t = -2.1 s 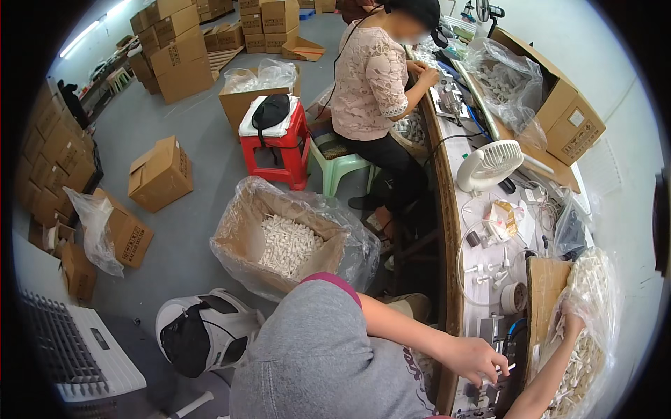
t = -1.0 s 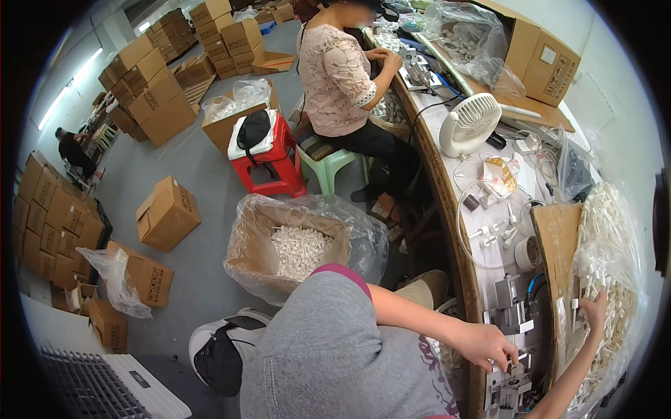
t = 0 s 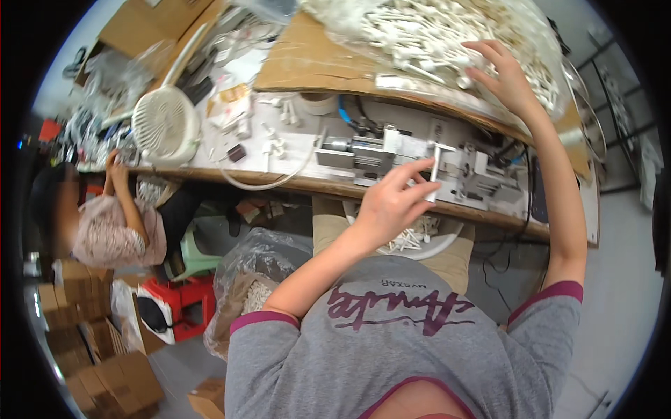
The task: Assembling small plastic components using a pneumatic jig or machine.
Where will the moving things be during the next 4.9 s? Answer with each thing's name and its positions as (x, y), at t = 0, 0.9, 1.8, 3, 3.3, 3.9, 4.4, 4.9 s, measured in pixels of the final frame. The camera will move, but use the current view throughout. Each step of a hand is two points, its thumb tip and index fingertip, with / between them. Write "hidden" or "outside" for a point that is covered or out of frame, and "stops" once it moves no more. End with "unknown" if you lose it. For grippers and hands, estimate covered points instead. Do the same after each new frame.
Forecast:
white plastic stem with cap: (434, 173) (424, 167) (420, 186) hidden hidden hidden hidden hidden
white plastic stem with cap: (469, 75) (493, 126) (435, 181) hidden hidden hidden hidden hidden
white plastic stem with cap: hidden hidden hidden (448, 99) (432, 132) (431, 159) (423, 162) hidden
white plastic stem with cap: hidden hidden hidden hidden hidden (497, 91) (481, 109) (437, 170)
white plastic stem with cap: hidden hidden hidden hidden hidden hidden (493, 120) (433, 160)
left hand: (428, 205)/(437, 186) (415, 198)/(423, 184) (438, 105)/(440, 82) (461, 150)/(455, 134) (441, 173)/(437, 161) (422, 201)/(428, 188) (417, 198)/(422, 185) (426, 191)/(427, 165)
right hand: (468, 71)/(465, 44) (497, 131)/(494, 106) (435, 207)/(438, 195) (463, 73)/(494, 64) (469, 70)/(486, 63) (483, 93)/(493, 81) (467, 122)/(484, 106) (432, 205)/(440, 185)

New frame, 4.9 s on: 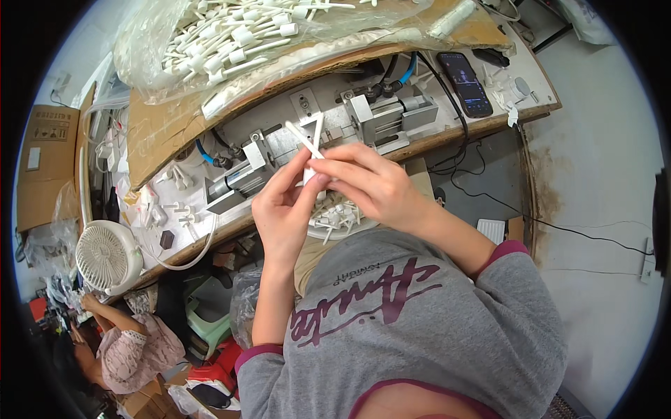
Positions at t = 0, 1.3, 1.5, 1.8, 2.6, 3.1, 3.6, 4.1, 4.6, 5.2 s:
white plastic stem with cap: (304, 142) (282, 159) (284, 161) (311, 164) (319, 152) hidden hidden hidden hidden hidden
white plastic stem with cap: hidden hidden hidden hidden hidden hidden hidden hidden (248, 36) (297, 26)
left hand: (318, 176)/(306, 149) (294, 188)/(285, 159) (298, 191)/(288, 166) (319, 184)/(315, 167) (326, 179)/(323, 166) (352, 224)/(343, 198) (318, 210)/(315, 189) (280, 179)/(269, 161) (235, 69)/(233, 61) (220, 89)/(214, 76)
right hand: (331, 188)/(321, 166) (322, 181)/(323, 173) (326, 181)/(326, 170) (346, 190)/(345, 167) (367, 404)/outside (402, 372)/(389, 375) (486, 112)/(480, 108) (463, 67)/(463, 50) (270, 39)/(258, 31) (299, 41)/(293, 29)

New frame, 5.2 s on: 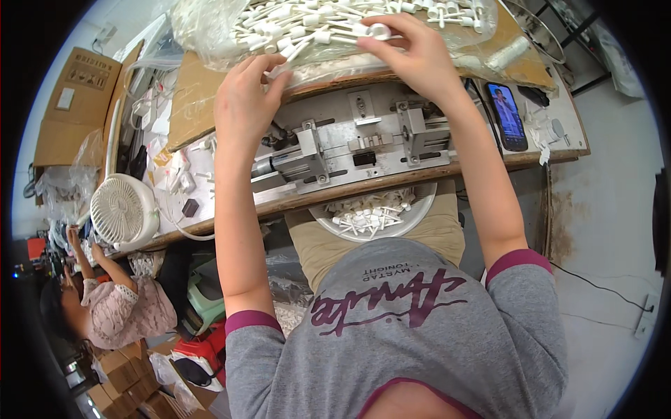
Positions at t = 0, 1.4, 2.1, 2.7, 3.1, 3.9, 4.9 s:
white plastic stem with cap: (285, 61) (366, 152) (362, 175) hidden hidden hidden hidden
white plastic stem with cap: (374, 31) (372, 37) (377, 159) (361, 139) (367, 157) hidden hidden
white plastic stem with cap: hidden hidden hidden (308, 66) (354, 148) (361, 141) hidden
white plastic stem with cap: hidden hidden hidden hidden hidden (334, 13) (358, 170)
white plastic stem with cap: hidden hidden hidden hidden hidden (355, 14) (423, 97)
left hand: (286, 72)/(282, 58) (370, 187)/(369, 171) (332, 67)/(331, 44) (325, 69)/(314, 57) (360, 177)/(356, 155) (370, 182)/(368, 166) (365, 181)/(357, 161)
right hand: (371, 45)/(366, 33) (372, 42)/(371, 29) (396, 188)/(388, 171) (373, 183)/(369, 162) (308, 21)/(307, 4) (328, 24)/(337, 5) (404, 102)/(403, 92)

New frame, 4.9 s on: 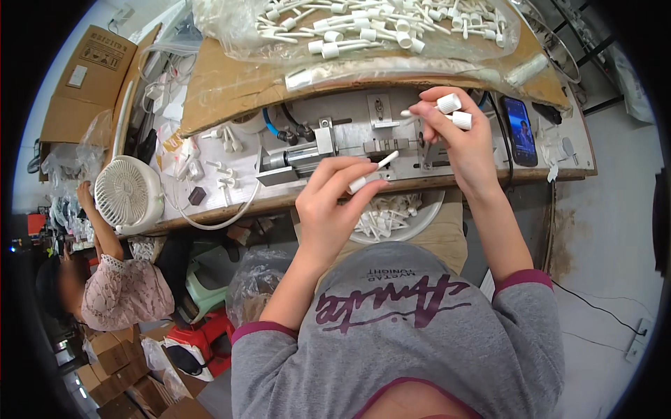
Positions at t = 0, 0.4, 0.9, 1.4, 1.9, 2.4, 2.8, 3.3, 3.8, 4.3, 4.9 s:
white plastic stem with cap: (372, 173) (366, 165) (379, 155) hidden hidden hidden hidden hidden hidden hidden hidden
white plastic stem with cap: (442, 106) (447, 134) (426, 158) (395, 180) (377, 149) (371, 189) hidden hidden hidden hidden hidden
white plastic stem with cap: (458, 119) (465, 150) (452, 176) (423, 195) (433, 163) (384, 165) (378, 147) hidden hidden hidden hidden
white plastic stem with cap: hidden hidden hidden hidden hidden hidden (362, 50) (406, 131) (384, 151) (383, 153) (378, 144)
white plastic stem with cap: hidden hidden hidden hidden hidden hidden hidden (399, 127) (392, 172) (358, 159) (349, 167)
left hand: (377, 184)/(372, 164) (368, 193)/(368, 168) (383, 184)/(382, 168) (402, 195)/(396, 164) (384, 184)/(383, 167) (336, 52)/(327, 39) (353, 62)/(344, 44) (393, 171)/(395, 139) (389, 190)/(386, 164) (361, 191)/(356, 164) (361, 195)/(351, 173)
right hand: (422, 109)/(421, 99) (437, 135)/(445, 123) (436, 161)/(427, 145) (410, 180)/(399, 154) (416, 179)/(427, 143) (395, 194)/(392, 181) (389, 181)/(388, 173) (396, 164)/(390, 136) (387, 195)/(388, 174) (391, 190)/(385, 176) (392, 183)/(383, 167)

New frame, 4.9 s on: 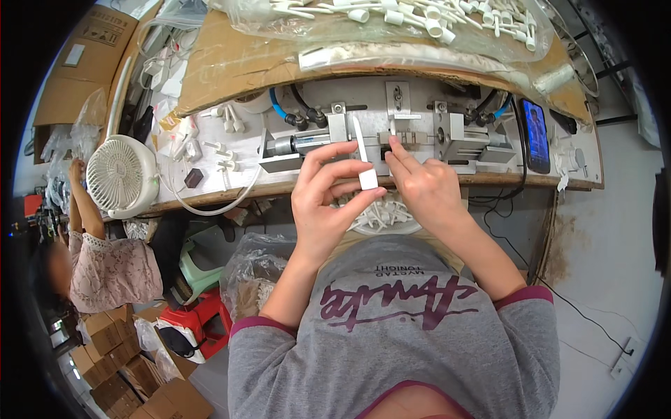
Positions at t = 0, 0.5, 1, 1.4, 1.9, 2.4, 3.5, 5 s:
white plastic stem with cap: (364, 158) (389, 152) (388, 138) (392, 135) (393, 134) hidden hidden hidden
white plastic stem with cap: hidden hidden hidden outside (423, 17) (420, 150) (393, 162) hidden
white plastic stem with cap: hidden hidden hidden hidden hidden (424, 184) (405, 164) hidden
white plastic stem with cap: hidden hidden hidden hidden hidden (445, 129) (485, 141) (393, 151)
left hand: (374, 189)/(366, 165) (387, 186)/(388, 169) (390, 182)/(393, 165) (393, 179)/(396, 165) (395, 177)/(396, 162) (413, 179)/(411, 138) (406, 204)/(407, 180) (397, 109)/(392, 84)
right hand: (405, 177)/(397, 159) (360, 2)/outside outside outside outside (419, 151)/(415, 150) (461, 132)/(447, 118) (400, 163)/(405, 144)

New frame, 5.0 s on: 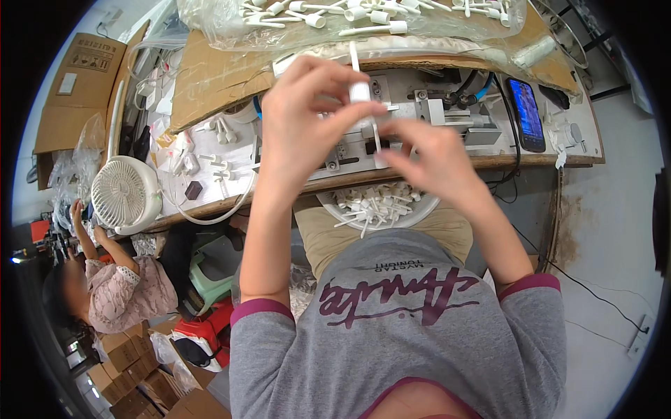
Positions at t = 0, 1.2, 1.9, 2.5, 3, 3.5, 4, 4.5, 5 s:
white plastic stem with cap: (359, 86) (373, 168) hidden hidden hidden hidden hidden hidden hidden
white plastic stem with cap: hidden (396, 143) (377, 143) hidden hidden hidden hidden hidden hidden
white plastic stem with cap: hidden (347, 16) (331, 64) (380, 142) (378, 132) (370, 193) hidden hidden hidden
white plastic stem with cap: hidden hidden hidden (383, 22) (410, 16) (399, 49) (361, 126) (373, 156) (382, 130)
white plastic stem with cap: hidden hidden hidden hidden hidden hidden hidden (381, 19) (399, 10)
left hand: (371, 102)/(363, 79) (362, 44)/(349, 25) (342, 81)/(334, 61) (385, 179)/(385, 162) (385, 172)/(384, 155) (379, 100)/(357, 53) (345, 129)/(361, 112) (386, 184)/(379, 162) (388, 170)/(384, 154)
right hand: (385, 156)/(388, 137) (399, 174)/(404, 153) (380, 166)/(385, 152) (370, 22)/(377, 10) (397, 22)/(401, 14) (414, 57)/(411, 45) (365, 95)/(356, 90) (368, 11)/outside (389, 30)/(388, 6)

